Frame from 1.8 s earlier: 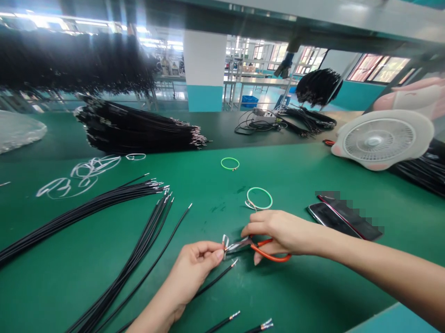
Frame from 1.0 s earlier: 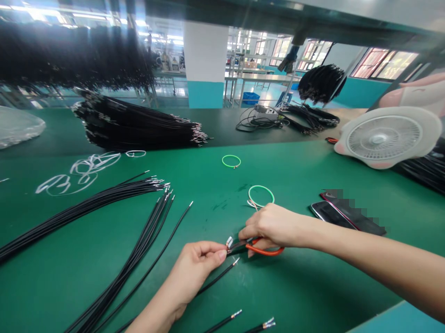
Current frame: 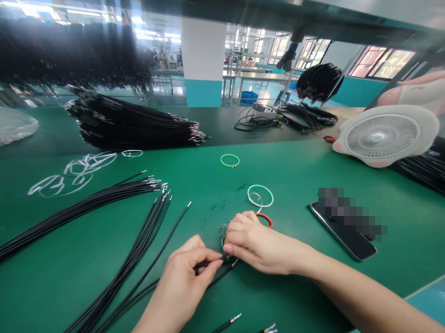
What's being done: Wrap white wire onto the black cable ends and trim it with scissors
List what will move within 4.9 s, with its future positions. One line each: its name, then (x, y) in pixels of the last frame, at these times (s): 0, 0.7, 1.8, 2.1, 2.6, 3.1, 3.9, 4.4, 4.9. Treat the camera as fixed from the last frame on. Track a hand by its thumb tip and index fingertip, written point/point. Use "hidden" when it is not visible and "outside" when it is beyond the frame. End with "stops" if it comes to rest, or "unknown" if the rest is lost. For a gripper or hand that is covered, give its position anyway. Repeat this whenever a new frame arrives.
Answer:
white wire: (225, 241) (224, 237) (219, 233) (216, 238) (233, 239) (235, 231) (240, 229) (235, 238) (235, 237)
black cable: (217, 260) (223, 252) (220, 266) (220, 266) (220, 266) (220, 266) hidden hidden hidden
black cable: (181, 216) (181, 216) (181, 216) (181, 216) (181, 216) (184, 219) (209, 233) (210, 238) (211, 239)
left hand: (220, 258)/(224, 267) (219, 249)/(221, 260) (210, 238)/(212, 228) (209, 236)/(213, 235) (209, 236)/(212, 233) (176, 227)/(177, 227) (206, 239)/(205, 227) (207, 243)/(206, 235) (209, 245)/(213, 235)
right hand: (226, 246)/(236, 256) (225, 258)/(224, 253) (223, 236)/(224, 238) (220, 243)/(222, 245) (216, 236)/(214, 239) (214, 228)/(218, 233) (221, 224)/(222, 232) (218, 232)/(224, 243) (219, 232)/(224, 240)

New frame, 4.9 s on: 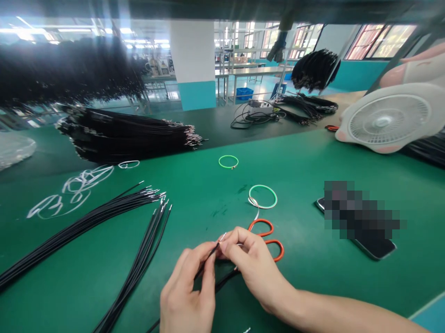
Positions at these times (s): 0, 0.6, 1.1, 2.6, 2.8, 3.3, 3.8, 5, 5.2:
white wire: (238, 246) (239, 245) (239, 244) (236, 248) (236, 248) (234, 249) (234, 251) (223, 252) (225, 250)
black cable: (213, 251) (216, 247) (217, 245) (208, 240) (209, 238) (209, 240) (208, 244) (216, 266) (219, 268)
left hand: (212, 257)/(216, 245) (212, 257)/(220, 239) (210, 261)/(222, 240) (208, 236)/(208, 235) (209, 237)/(207, 239) (209, 238)/(209, 242) (207, 238)/(210, 253) (213, 270)/(221, 267) (215, 273)/(226, 272)
right hand: (220, 243)/(227, 251) (221, 243)/(227, 250) (220, 242)/(227, 250) (215, 244)/(217, 253) (216, 245)/(217, 254) (214, 245)/(219, 257) (215, 244)/(217, 258) (223, 244)/(238, 274) (217, 252)/(230, 270)

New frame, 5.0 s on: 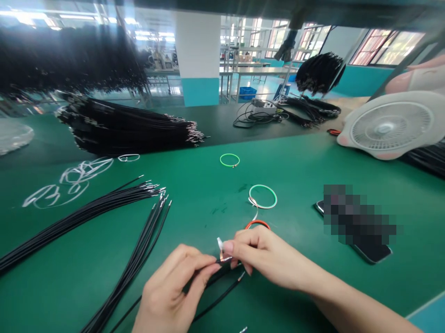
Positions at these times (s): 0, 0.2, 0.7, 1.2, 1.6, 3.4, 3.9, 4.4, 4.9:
orange-handled scissors: (258, 226) (258, 226) (258, 226) (258, 226) (258, 226) hidden hidden (255, 251) (262, 269)
white wire: (222, 249) (224, 247) (223, 246) (223, 245) (222, 244) hidden hidden (223, 256) (231, 258)
black cable: (216, 263) (218, 265) (221, 267) (219, 264) (214, 259) hidden hidden (219, 266) (225, 272)
left hand: (211, 267)/(220, 264) (213, 270)/(224, 269) (212, 270)/(222, 277) (215, 263)/(223, 268) (218, 254)/(220, 253) unknown
right hand: (222, 241)/(236, 272) (216, 249)/(229, 267) (217, 252)/(230, 266) (225, 260)/(226, 261) (224, 246)/(221, 254) unknown

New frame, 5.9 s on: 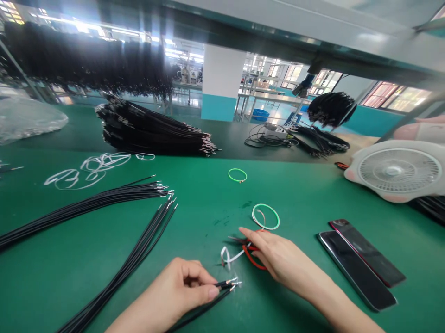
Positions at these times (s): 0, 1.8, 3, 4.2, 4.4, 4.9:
orange-handled scissors: (250, 250) (270, 251) stops
white wire: (228, 257) (229, 264) (227, 266) (231, 262) (230, 265) (234, 259)
right hand: (258, 248)/(240, 232) (229, 270)/(221, 255) (226, 270)/(212, 251) (217, 262)/(217, 268) (219, 268)/(215, 273) (222, 257)/(220, 261)

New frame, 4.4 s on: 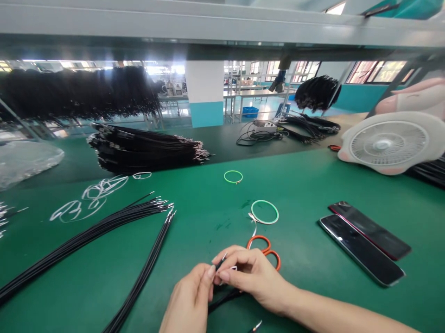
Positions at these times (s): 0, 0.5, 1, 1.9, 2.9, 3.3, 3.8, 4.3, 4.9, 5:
white wire: (234, 268) (237, 261) (241, 260) (240, 262) (237, 263) (236, 263) (234, 267) (234, 269) stops
left hand: (214, 263)/(212, 292) (218, 261)/(216, 285) (214, 263)/(214, 256) (218, 268)/(218, 261) (219, 266)/(221, 254) (218, 264)/(217, 253) (220, 257)/(220, 260) (213, 254)/(217, 259) (218, 259)/(217, 261) (218, 258)/(217, 265)
right hand: (223, 273)/(221, 278) (225, 262)/(225, 265) (227, 255)/(228, 263) (222, 258)/(227, 270) (220, 260)/(221, 265) (221, 261)/(219, 260) (221, 265)/(222, 273) (220, 266)/(224, 276) stops

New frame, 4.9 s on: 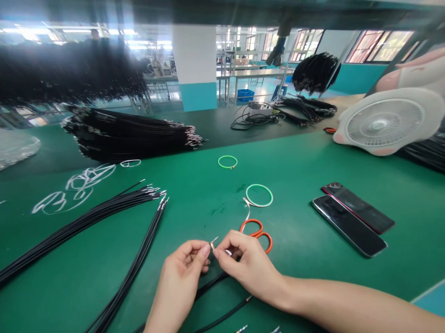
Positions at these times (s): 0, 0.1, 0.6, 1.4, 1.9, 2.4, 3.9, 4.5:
orange-handled scissors: (255, 233) (255, 233) (255, 233) (255, 233) (255, 233) (255, 233) (253, 248) (280, 222)
white wire: (228, 253) (227, 253) (228, 251) (219, 247) (224, 251) (224, 252) (226, 250) (238, 249)
black cable: (209, 245) (209, 245) (208, 245) (209, 252) (218, 269) (224, 272) (220, 262) (223, 265)
left hand: (212, 242)/(210, 245) (212, 242)/(211, 249) (211, 241)/(210, 253) (210, 249)/(214, 255) (216, 271)/(225, 271) (217, 274)/(228, 279) (227, 257)/(226, 259) (229, 263)/(228, 264)
right hand: (215, 249)/(219, 258) (215, 249)/(219, 259) (216, 247)/(219, 259) (226, 238)/(216, 227) (223, 250)/(227, 270) (222, 260)/(234, 268) (265, 244)/(244, 235) (275, 244)/(251, 224)

